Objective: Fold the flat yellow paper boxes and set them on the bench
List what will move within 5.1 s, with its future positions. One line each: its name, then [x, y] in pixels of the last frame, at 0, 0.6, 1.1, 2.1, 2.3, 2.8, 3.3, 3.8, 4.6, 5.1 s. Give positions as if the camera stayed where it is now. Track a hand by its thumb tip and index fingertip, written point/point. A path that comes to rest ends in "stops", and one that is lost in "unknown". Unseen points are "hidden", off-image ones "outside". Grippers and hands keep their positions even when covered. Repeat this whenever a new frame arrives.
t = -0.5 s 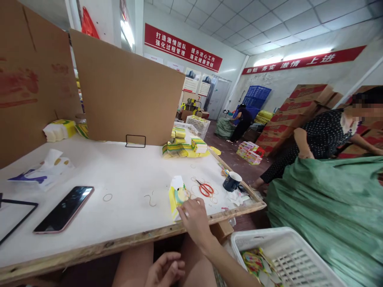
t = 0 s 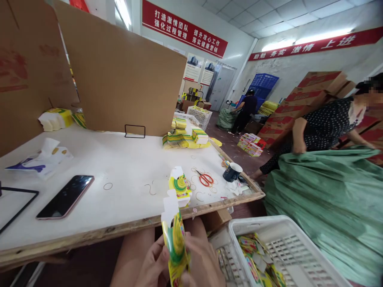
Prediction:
yellow paper box: [175, 243] [186, 244] [195, 277] [195, 275] [204, 278] hidden hidden hidden hidden hidden
yellow paper box: [180, 184] [180, 184] [180, 184] [180, 184] [180, 184] [178, 186] [167, 227] [183, 255] [198, 278] [192, 272]
left hand: [168, 247]/[181, 233] [183, 252]/[170, 223] [193, 280]/[189, 255] [191, 264]/[189, 235] [196, 266]/[192, 235] [183, 256]/[184, 238] [156, 234]/[173, 226] [180, 259]/[185, 237] [190, 271]/[189, 247] [188, 261]/[188, 238]
right hand: [181, 270]/[181, 240] [190, 247]/[190, 228] [198, 249]/[198, 262] [196, 243]/[189, 230] [213, 243]/[204, 238] [180, 203]/[180, 188] [177, 239]/[174, 238] [188, 242]/[184, 231] [200, 246]/[197, 255] [200, 248]/[191, 237]

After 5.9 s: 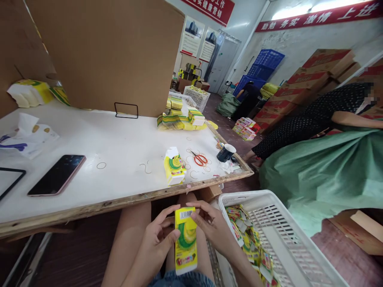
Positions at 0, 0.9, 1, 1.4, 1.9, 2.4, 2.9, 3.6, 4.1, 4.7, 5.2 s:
yellow paper box: [175, 163] [172, 164] [171, 164] [157, 212] [174, 227] [182, 238] [181, 237] [181, 233] [185, 240] hidden hidden
left hand: [180, 229]/[180, 207] [170, 217]/[170, 206] [173, 218]/[174, 206] [149, 206]/[170, 204] [172, 217]/[177, 210] [179, 233]/[179, 212] [179, 227]/[179, 210] [179, 226]/[179, 207] [183, 229]/[182, 211] [168, 217]/[168, 205] [162, 208]/[167, 202]
right hand: [190, 214]/[186, 207] [176, 176]/[175, 173] [177, 174]/[176, 173] [164, 243]/[163, 241] [180, 212]/[177, 216] [189, 219]/[184, 217] [193, 216]/[182, 209] [185, 221]/[180, 206] [193, 214]/[185, 207] [172, 175]/[172, 170] [174, 172]/[175, 178]

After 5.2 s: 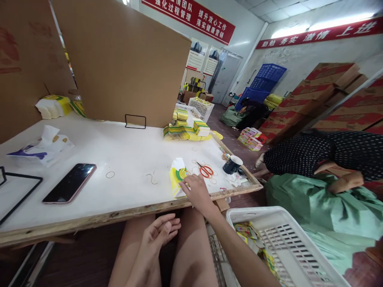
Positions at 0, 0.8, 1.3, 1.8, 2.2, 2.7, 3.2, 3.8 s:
yellow paper box: [178, 177] [180, 237] [184, 247] [191, 255] [194, 236] [206, 265] [203, 257] [199, 254]
left hand: [170, 222]/[174, 216] [182, 235]/[189, 226] [175, 229]/[191, 232] [189, 241]/[195, 237] [191, 238]/[180, 215] [200, 262]/[193, 243] [196, 250]/[195, 231] [196, 246]/[194, 225]
right hand: [182, 184]/[183, 190] [192, 227]/[190, 211] [190, 240]/[184, 223] [197, 231]/[198, 232] [198, 225]/[196, 227] [204, 235]/[203, 249] [205, 238]/[197, 229] [199, 242]/[198, 227]

